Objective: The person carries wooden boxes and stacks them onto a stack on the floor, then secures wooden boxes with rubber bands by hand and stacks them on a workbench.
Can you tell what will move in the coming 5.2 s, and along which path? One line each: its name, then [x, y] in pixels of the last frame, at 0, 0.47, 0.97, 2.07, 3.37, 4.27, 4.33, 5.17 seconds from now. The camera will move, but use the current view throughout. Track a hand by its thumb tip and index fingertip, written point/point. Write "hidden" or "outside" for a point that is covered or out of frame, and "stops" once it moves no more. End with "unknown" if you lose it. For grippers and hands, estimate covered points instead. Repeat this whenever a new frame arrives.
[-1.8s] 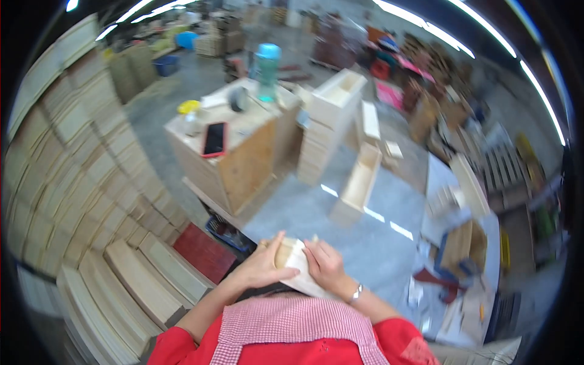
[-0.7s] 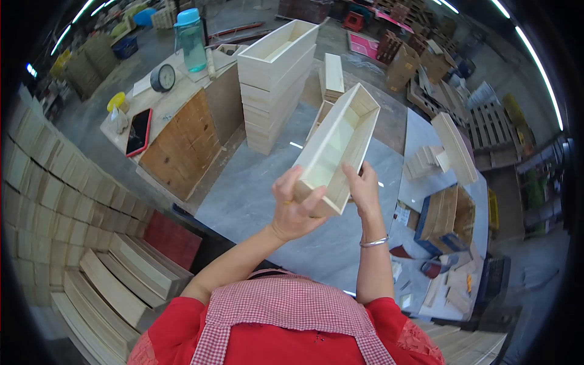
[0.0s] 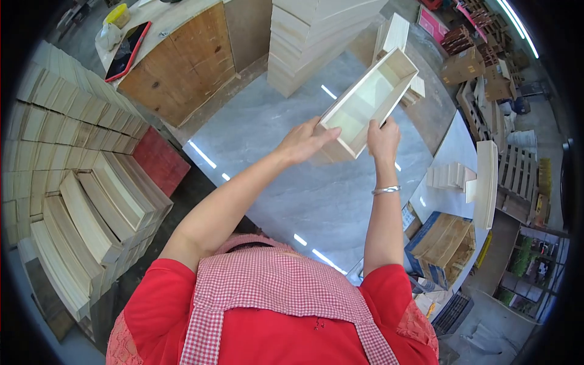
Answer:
long pale wooden box: [367, 105] [364, 102] hidden [328, 141] stops
long pale wooden box: hidden hidden [48, 297] [133, 256] [155, 249] [152, 290] [148, 298] [403, 103]
bunch of tan rubber bands: hidden hidden hidden [110, 242] hidden [356, 274] [348, 278] [411, 167]
left hand: [340, 132]/[321, 124] [330, 138]/[327, 125] [71, 295]/[55, 299] [111, 236]/[120, 240] [140, 246]/[136, 230] [115, 294]/[82, 238] [111, 302]/[70, 252] [330, 128]/[325, 104]
right hand: [376, 120]/[377, 121] [376, 125]/[378, 117] [272, 219]/[277, 202] [134, 273]/[131, 259] [158, 238]/[160, 232] [379, 256]/[379, 254] [373, 262]/[374, 258] [430, 120]/[429, 125]

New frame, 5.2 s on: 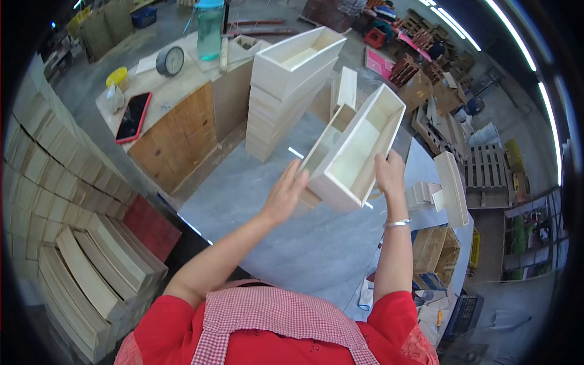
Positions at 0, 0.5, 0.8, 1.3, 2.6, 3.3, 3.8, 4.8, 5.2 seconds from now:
long pale wooden box: [358, 148] [341, 145] [342, 146] [342, 138] stops
long pale wooden box: hidden hidden hidden [111, 255] [155, 292] [193, 255] [193, 287] [235, 301] [188, 208]
bunch of tan rubber bands: [374, 193] [353, 175] hidden hidden [134, 287] [189, 286] [247, 279] [249, 301] [356, 301]
left hand: [308, 178]/[300, 161] [300, 162]/[307, 162] [306, 167]/[309, 163] [153, 279]/[141, 272] [134, 285]/[141, 290] [123, 214]/[136, 225] [187, 276]/[181, 277] [213, 313]/[211, 247] [77, 274]/[76, 183]
right hand: [380, 154]/[381, 158] [359, 141]/[363, 145] [360, 143]/[364, 148] [349, 240]/[351, 224] [163, 310]/[169, 303] [254, 312]/[258, 315] [256, 275]/[258, 269] [273, 266]/[274, 267] [371, 282]/[371, 282]

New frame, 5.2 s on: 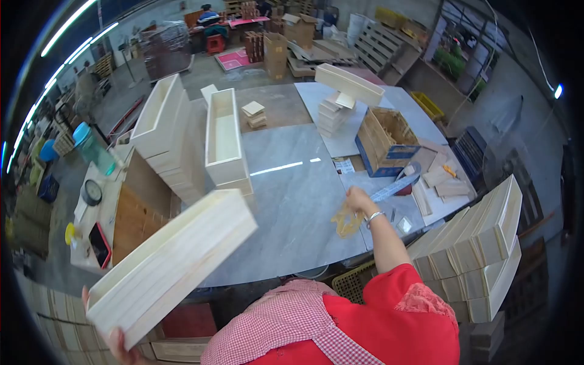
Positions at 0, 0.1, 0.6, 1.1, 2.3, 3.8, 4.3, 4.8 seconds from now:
long pale wooden box: [235, 185] [235, 185] [235, 185] [235, 185] [235, 185] [232, 156] [213, 158] [203, 157]
long pale wooden box: [224, 135] [224, 135] [224, 135] [224, 135] [224, 135] [238, 140] [213, 143] [201, 141]
long pale wooden box: [173, 266] [162, 251] [192, 120] [241, 78] [212, 100] [223, 114] [199, 114] [187, 110]
long pale wooden box: [241, 200] [241, 200] [241, 200] [241, 200] [241, 200] [230, 172] [216, 174] [206, 172]
long pale wooden box: [246, 211] [246, 211] [246, 211] [246, 211] [246, 211] [232, 188] [219, 189] [210, 187]
bunch of tan rubber bands: [347, 220] [357, 195] [394, 113] [381, 108] hidden hidden hidden hidden
left hand: [115, 333]/[87, 287] [104, 331]/[76, 292] [161, 170]/[105, 155] [230, 138]/[194, 125] [180, 148]/[197, 146] [226, 195]/[235, 202] [203, 198]/[215, 198] [183, 194]/[192, 185]
right hand: [348, 198]/[350, 198] [360, 175]/[361, 173] [374, 107]/[379, 103] [238, 114]/[240, 112] [239, 128]/[237, 121] [263, 181]/[263, 186] [238, 161]/[238, 169] [222, 156]/[222, 164]

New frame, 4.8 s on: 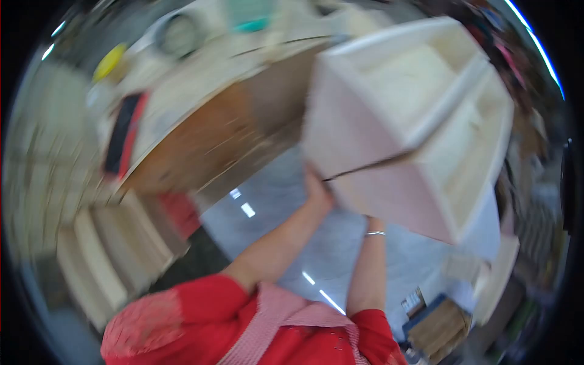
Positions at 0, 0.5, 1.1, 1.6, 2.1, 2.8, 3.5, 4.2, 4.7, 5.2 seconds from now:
long pale wooden box: [379, 192] [355, 211] stops
long pale wooden box: [406, 192] [379, 216] stops
long pale wooden box: [461, 155] [464, 137] stops
long pale wooden box: [358, 190] [343, 201] stops
long pale wooden box: [339, 189] [334, 199] stops
long pale wooden box: hidden [82, 300] [81, 276] [123, 340] [186, 337] [229, 329] [175, 309] [230, 293] [140, 268] [354, 295]
left hand: [308, 159]/[329, 156] [210, 287]/[199, 269] [91, 282]/[90, 283] [132, 364]/[129, 348] [197, 359]/[180, 317] [204, 348]/[202, 301] [136, 363]/[134, 322] outside/[155, 357] [96, 330]/[101, 302] [314, 316]/[331, 309]
right hand: [389, 181]/[377, 176] [330, 254]/[327, 256] [248, 280]/[250, 274] outside/[119, 364] [237, 358]/[252, 357] outside [296, 343]/[296, 329] outside/[289, 358] [326, 312]/[324, 308] [322, 347]/[322, 339]

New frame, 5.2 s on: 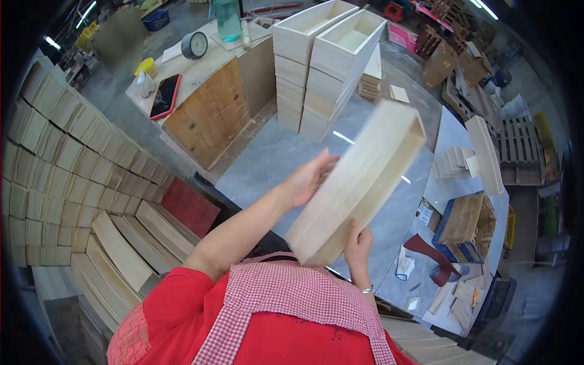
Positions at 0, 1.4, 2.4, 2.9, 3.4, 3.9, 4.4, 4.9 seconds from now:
long pale wooden box: [358, 182] [353, 164] stops
long pale wooden box: [123, 251] [121, 246] [232, 247] [238, 225] [190, 174] [279, 186] [223, 117] [362, 146]
small bunch of tan rubber bands: hidden [187, 203] [300, 244] [300, 240] [299, 237] [319, 212] [442, 239] [480, 230]
left hand: [322, 154]/[336, 165] [141, 295]/[107, 277] [219, 269]/[228, 221] [203, 267]/[203, 196] [157, 198]/[183, 173] [267, 246]/[234, 180] [203, 195]/[211, 147] [341, 149]/[347, 153]
right hand: [353, 220]/[350, 219] [211, 202]/[207, 182] [291, 255]/[304, 256] [244, 278]/[257, 279] [304, 220]/[310, 205] [314, 218]/[309, 221] [458, 226]/[457, 227] [488, 218]/[490, 221]

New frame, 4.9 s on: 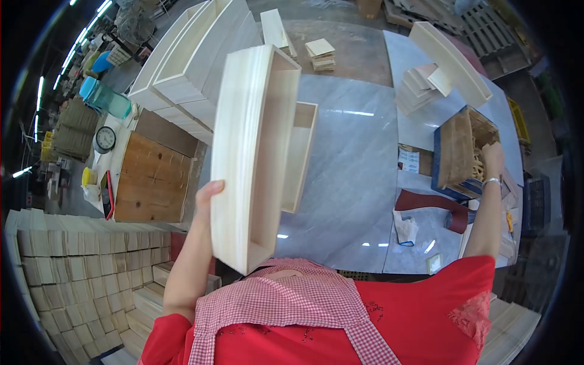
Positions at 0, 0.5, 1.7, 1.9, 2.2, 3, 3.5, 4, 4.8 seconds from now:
long pale wooden box: [254, 155] [290, 145] [291, 150] stops
long pale wooden box: [155, 307] [155, 307] [155, 307] [155, 307] [155, 307] [148, 298] [143, 289] [143, 277] [138, 283]
small bunch of tan rubber bands: [481, 160] [471, 145] hidden hidden hidden hidden hidden hidden hidden
tan rubber band: hidden hidden hidden hidden hidden hidden [152, 286] [167, 301] [170, 309]
left hand: [217, 184]/[243, 172] [264, 151]/[273, 153] [248, 197]/[241, 184] [208, 248]/[204, 238] [168, 306]/[159, 305] [168, 320]/[168, 314] [176, 322]/[131, 300] [144, 301]/[112, 273] [138, 307]/[115, 268]
right hand: [486, 139]/[491, 141] [298, 172]/[302, 161] [195, 233]/[192, 211] outside/[113, 353] outside [151, 275]/[149, 265] [157, 281]/[159, 278] [191, 303]/[202, 299] [162, 298]/[166, 296]

